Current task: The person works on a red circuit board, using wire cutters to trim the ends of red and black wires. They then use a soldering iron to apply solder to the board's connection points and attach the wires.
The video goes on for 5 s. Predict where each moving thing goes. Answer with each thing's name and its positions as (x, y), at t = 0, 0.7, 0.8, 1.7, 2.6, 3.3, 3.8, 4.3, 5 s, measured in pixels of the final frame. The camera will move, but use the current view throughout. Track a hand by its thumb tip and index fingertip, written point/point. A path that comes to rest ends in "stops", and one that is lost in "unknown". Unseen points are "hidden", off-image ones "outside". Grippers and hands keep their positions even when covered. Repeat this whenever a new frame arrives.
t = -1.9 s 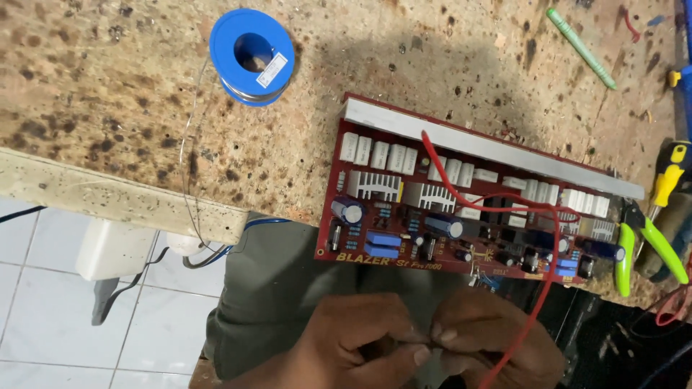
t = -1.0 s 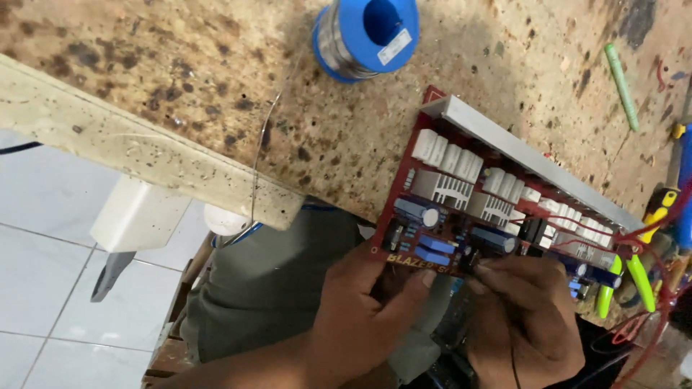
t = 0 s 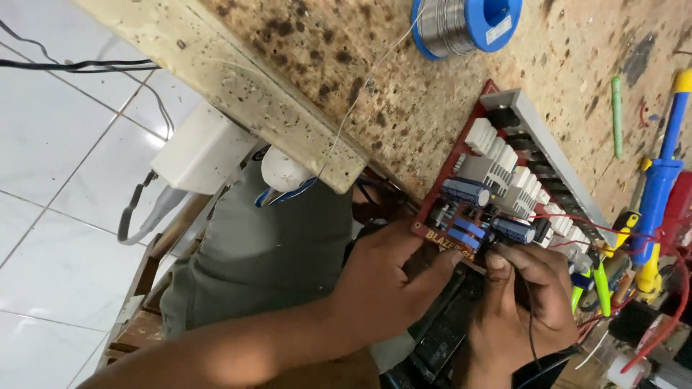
red circuit board: (510, 200) (512, 202) (512, 203) (511, 201) (525, 208) (659, 218) (683, 221) (688, 200) (621, 144)
short black wire: (530, 308) (537, 308) (536, 303) (542, 266) hidden outside outside outside outside
left hand: (453, 255)/(460, 227) (455, 258)/(456, 231) (454, 256)/(457, 230) (451, 257)/(459, 223) (453, 264)/(419, 283) (663, 228)/outside outside outside unknown
right hand: (506, 250)/(499, 252) (501, 248)/(504, 248) (502, 249)/(504, 248) (499, 240)/(502, 260) (473, 277)/(533, 250) (681, 248)/outside outside outside outside

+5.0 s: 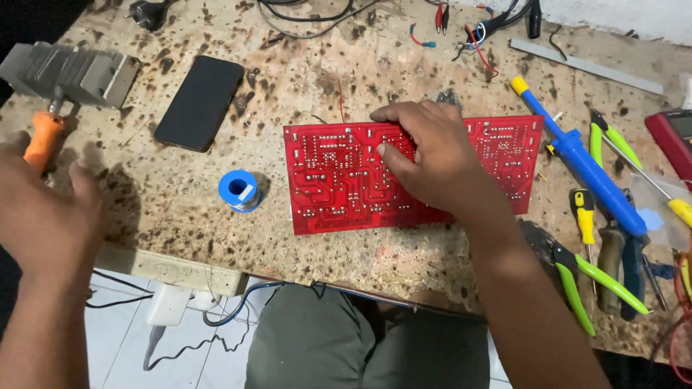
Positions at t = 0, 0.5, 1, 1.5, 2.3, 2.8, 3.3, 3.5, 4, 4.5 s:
short black wire: (321, 119) hidden hidden hidden hidden hidden hidden hidden (292, 120) (292, 120)
orange soldering iron: (45, 130) (42, 129) outside (176, 357) (361, 377) (400, 334) (485, 223) (488, 168) (438, 157) (437, 156)
strand of solder wire: (208, 276) (208, 276) (208, 276) (208, 276) (244, 342) (287, 343) (278, 213) (299, 152) (319, 123) (323, 124)
left hand: (75, 161)/(25, 143) (50, 151)/(52, 155) (6, 144)/(11, 130) unknown
right hand: (380, 148)/(376, 120) (375, 141)/(363, 115) (378, 119)/(376, 96) outside/(185, 377) outside (370, 365)/(368, 362) (471, 260)/(475, 243) (509, 187)/(509, 154) (460, 158)/(452, 155) (458, 156)/(450, 152)

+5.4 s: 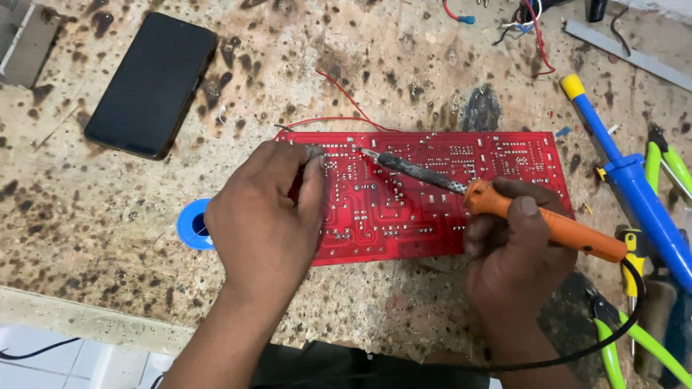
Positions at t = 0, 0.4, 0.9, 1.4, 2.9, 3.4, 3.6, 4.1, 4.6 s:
orange soldering iron: (486, 199) (484, 198) (482, 196) (482, 196) hidden outside outside outside outside
left hand: (311, 165)/(313, 174) (315, 164)/(315, 169) (327, 162)/(323, 163) (329, 162)/(327, 162) unknown

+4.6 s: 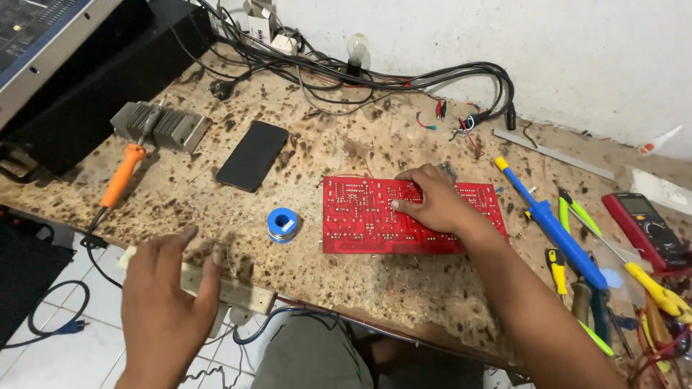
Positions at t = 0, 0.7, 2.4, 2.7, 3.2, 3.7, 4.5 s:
red circuit board: (411, 216) (438, 288) (422, 302) stops
green-handled wire cutters: (589, 335) (589, 335) (605, 321) outside outside outside (347, 381)
left hand: (212, 259)/(192, 227) (327, 318)/(325, 287) (333, 348)/(334, 329) (338, 361)/(345, 337) (346, 353)/(355, 339) (361, 336)/(367, 323) (358, 333)/(362, 324)
right hand: (393, 204)/(399, 179) (435, 299)/(444, 302) (617, 330)/(577, 286) outside outside (377, 384)/(350, 372) (367, 374)/(343, 372)

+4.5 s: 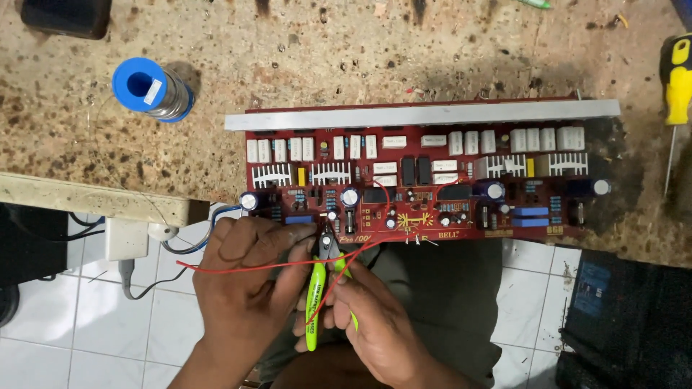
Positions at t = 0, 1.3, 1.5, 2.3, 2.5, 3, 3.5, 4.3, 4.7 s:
short black wire: hidden hidden hidden (269, 228) (271, 225) (277, 199) (296, 211) (326, 231) (307, 297)
green-handled wire cutters: (328, 272) (322, 268) (322, 269) (331, 274) (333, 274) (333, 268) (336, 312) (399, 292) (383, 321)
left hand: (304, 244)/(308, 231) (302, 240)/(306, 230) (298, 240)/(304, 231) (289, 231)/(255, 250) (300, 232)/(259, 240) (273, 192)/(257, 223) (303, 235)/(259, 268) (340, 224)/(314, 242) (299, 302)/(318, 306)
right hand: (337, 279)/(309, 275) (320, 270)/(304, 295) (318, 271)/(308, 291) (336, 276)/(300, 269) (337, 272)/(311, 278) (329, 274)/(305, 275) (329, 321)/(317, 288) (392, 297)/(378, 276) (385, 326)/(375, 303)

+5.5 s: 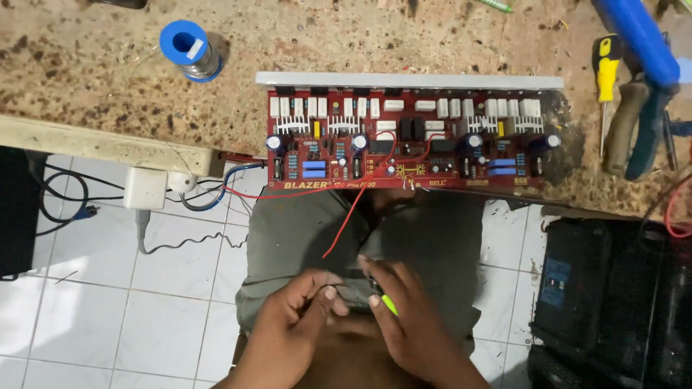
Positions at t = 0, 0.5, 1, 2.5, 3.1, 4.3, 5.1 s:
short black wire: (333, 285) (341, 297) (341, 305) (352, 318) (366, 326) (367, 306) (367, 327)
green-handled wire cutters: (386, 300) (372, 317) (372, 321) (375, 329) (391, 306) (392, 322) (410, 330)
left hand: (330, 292)/(344, 287) (339, 303)/(347, 296) (341, 311)/(340, 319) (353, 319)/(348, 345) (360, 334)/(371, 354) (365, 308)/(353, 338) (363, 324)/(339, 352)
right hand: (374, 297)/(362, 260) (364, 313)/(358, 269) (371, 318)/(354, 275) (365, 318)/(358, 281) (389, 290)/(378, 259) (378, 309)/(358, 287) (381, 326)/(374, 323)

